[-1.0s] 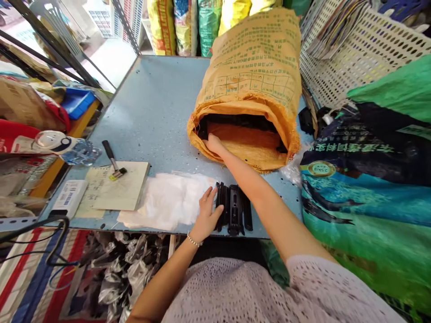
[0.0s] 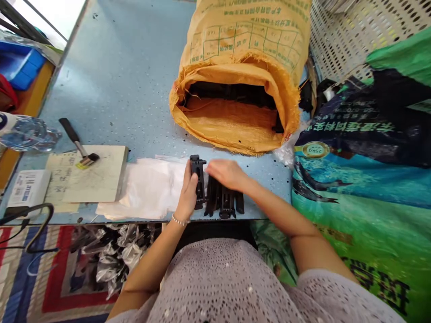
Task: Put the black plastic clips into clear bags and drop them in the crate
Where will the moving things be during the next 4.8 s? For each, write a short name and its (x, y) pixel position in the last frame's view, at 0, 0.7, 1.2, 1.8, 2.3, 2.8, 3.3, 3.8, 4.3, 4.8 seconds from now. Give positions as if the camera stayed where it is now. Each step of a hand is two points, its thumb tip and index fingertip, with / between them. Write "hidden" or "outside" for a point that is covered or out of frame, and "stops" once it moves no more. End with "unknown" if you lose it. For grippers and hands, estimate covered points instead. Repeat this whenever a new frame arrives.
black plastic clip: (197, 180) (211, 191) stops
black plastic clip: hidden (223, 151) (196, 187) (193, 191) (197, 204) (227, 175) (151, 170) (151, 207) (95, 272) hidden
clear plastic bag: hidden hidden hidden hidden hidden hidden (151, 197) (132, 187) (108, 263) hidden
left hand: (198, 175)/(196, 165) (209, 167)/(209, 156) (193, 168)/(210, 170) (193, 177)/(201, 182) (201, 188)/(211, 197) (165, 192)/(162, 191) (146, 196)/(146, 195) (129, 208)/(129, 186) (99, 276)/(104, 266) (105, 233)/(101, 237)
right hand: (207, 163)/(210, 168) (247, 151)/(240, 149) (206, 153)/(208, 162) (228, 198)/(227, 193) (233, 198)/(221, 188) (229, 184)/(224, 184) (157, 181)/(156, 186) (161, 213)/(162, 223) (163, 254)/(158, 254) (212, 177)/(198, 179)

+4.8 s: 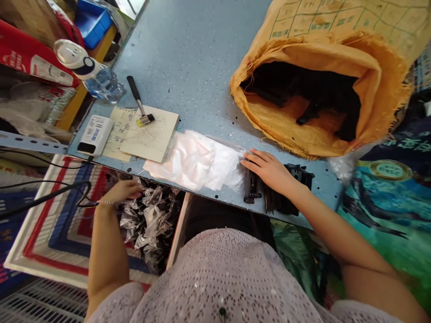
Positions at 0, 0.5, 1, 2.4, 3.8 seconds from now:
black plastic clip: (271, 196) (271, 196) (271, 196) (274, 191) (202, 162)
black plastic clip: (252, 181) (248, 142) (210, 162) hidden hidden
clear plastic bag: hidden (203, 164) (187, 154) hidden hidden
left hand: (149, 187)/(142, 190) (201, 163)/(200, 166) (176, 163)/(183, 150) (169, 191)/(171, 190) (175, 170)/(184, 153)
right hand: (256, 166)/(241, 164) (241, 164)/(228, 160) (215, 174)/(207, 179) (277, 177)/(259, 174) (213, 167)/(206, 163)

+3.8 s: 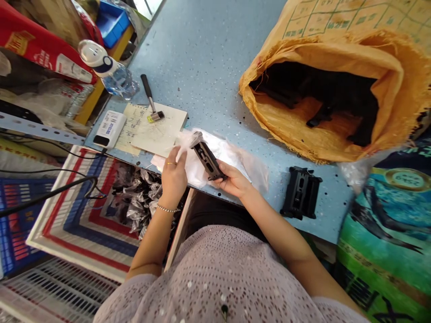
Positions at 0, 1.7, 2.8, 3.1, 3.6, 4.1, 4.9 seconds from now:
black plastic clip: (296, 192) (296, 192) (219, 165) (208, 158) (153, 211) hidden hidden
black plastic clip: (311, 196) (311, 196) (311, 196) (311, 196) (311, 196) (311, 196) (280, 169)
clear plastic bag: hidden hidden (200, 152) (205, 156) (166, 205) hidden hidden
left hand: (182, 166)/(191, 150) (146, 167)/(143, 177) (188, 167)/(192, 149) (206, 180)/(219, 164) (161, 215)/(162, 198) (141, 169)/(135, 173) (211, 163)/(207, 160)
right hand: (218, 165)/(212, 161) (264, 192)/(259, 187) (224, 173)/(226, 168) (214, 158)/(215, 157) (192, 228)/(177, 218) (229, 192)/(222, 189) (274, 188)/(273, 178)

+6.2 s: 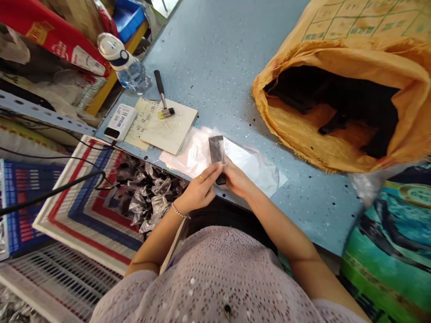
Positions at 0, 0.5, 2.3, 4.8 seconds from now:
black plastic clip: (218, 159) (141, 200) hidden hidden
clear plastic bag: (217, 154) (151, 202) hidden hidden
orange woven sack: (349, 79) (349, 79) (423, 27) (374, 87)
left hand: (217, 187)/(225, 169) (138, 194)/(144, 192) (310, 83)/(311, 67) unknown
right hand: (216, 164)/(212, 151) (195, 212)/(185, 209) (351, 88)/(340, 94) (306, 185)/(294, 192)

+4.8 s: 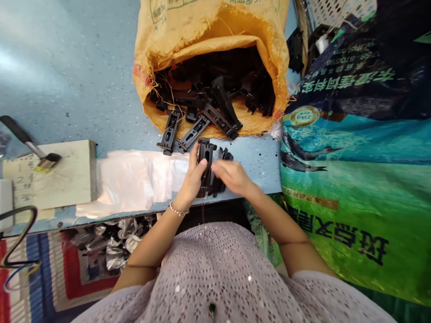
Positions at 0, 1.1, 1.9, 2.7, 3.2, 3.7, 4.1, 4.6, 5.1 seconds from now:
black plastic clip: (205, 164) (226, 169) stops
black plastic clip: hidden (190, 170) (206, 176) stops
black plastic clip: (220, 120) (220, 120) hidden (195, 178) (197, 174) (200, 171) stops
black plastic clip: (193, 133) (193, 133) (193, 133) (190, 134) (183, 180) (188, 188) (192, 194) (150, 166) (139, 190)
clear plastic bag: hidden hidden hidden hidden hidden hidden hidden (143, 181) (125, 181)
right hand: (213, 164)/(215, 171) (197, 173)/(205, 174) (211, 162)/(210, 156) (191, 137)/(182, 135) (189, 155)/(193, 152) (192, 190)/(200, 189) (203, 194)/(193, 176) (168, 184)/(165, 175) (162, 192)/(162, 181)

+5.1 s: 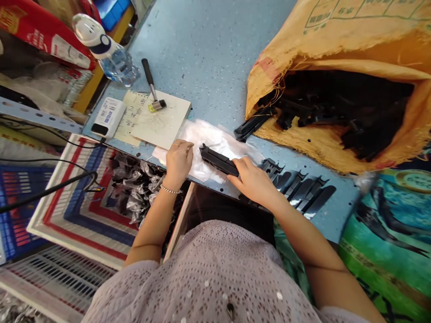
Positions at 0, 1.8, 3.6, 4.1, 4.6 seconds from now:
black plastic clip: (317, 197) (336, 176) (157, 198) (126, 200) hidden
clear plastic bag: hidden (216, 155) (163, 192) (136, 198) hidden
left hand: (189, 151)/(195, 146) (212, 155)/(212, 156) (158, 205)/(164, 195) (133, 201)/(134, 197) (162, 183)/(161, 183)
right hand: (230, 174)/(231, 165) (322, 195)/(329, 183) (183, 215)/(163, 202) (221, 206)/(199, 199) (307, 194)/(291, 173)

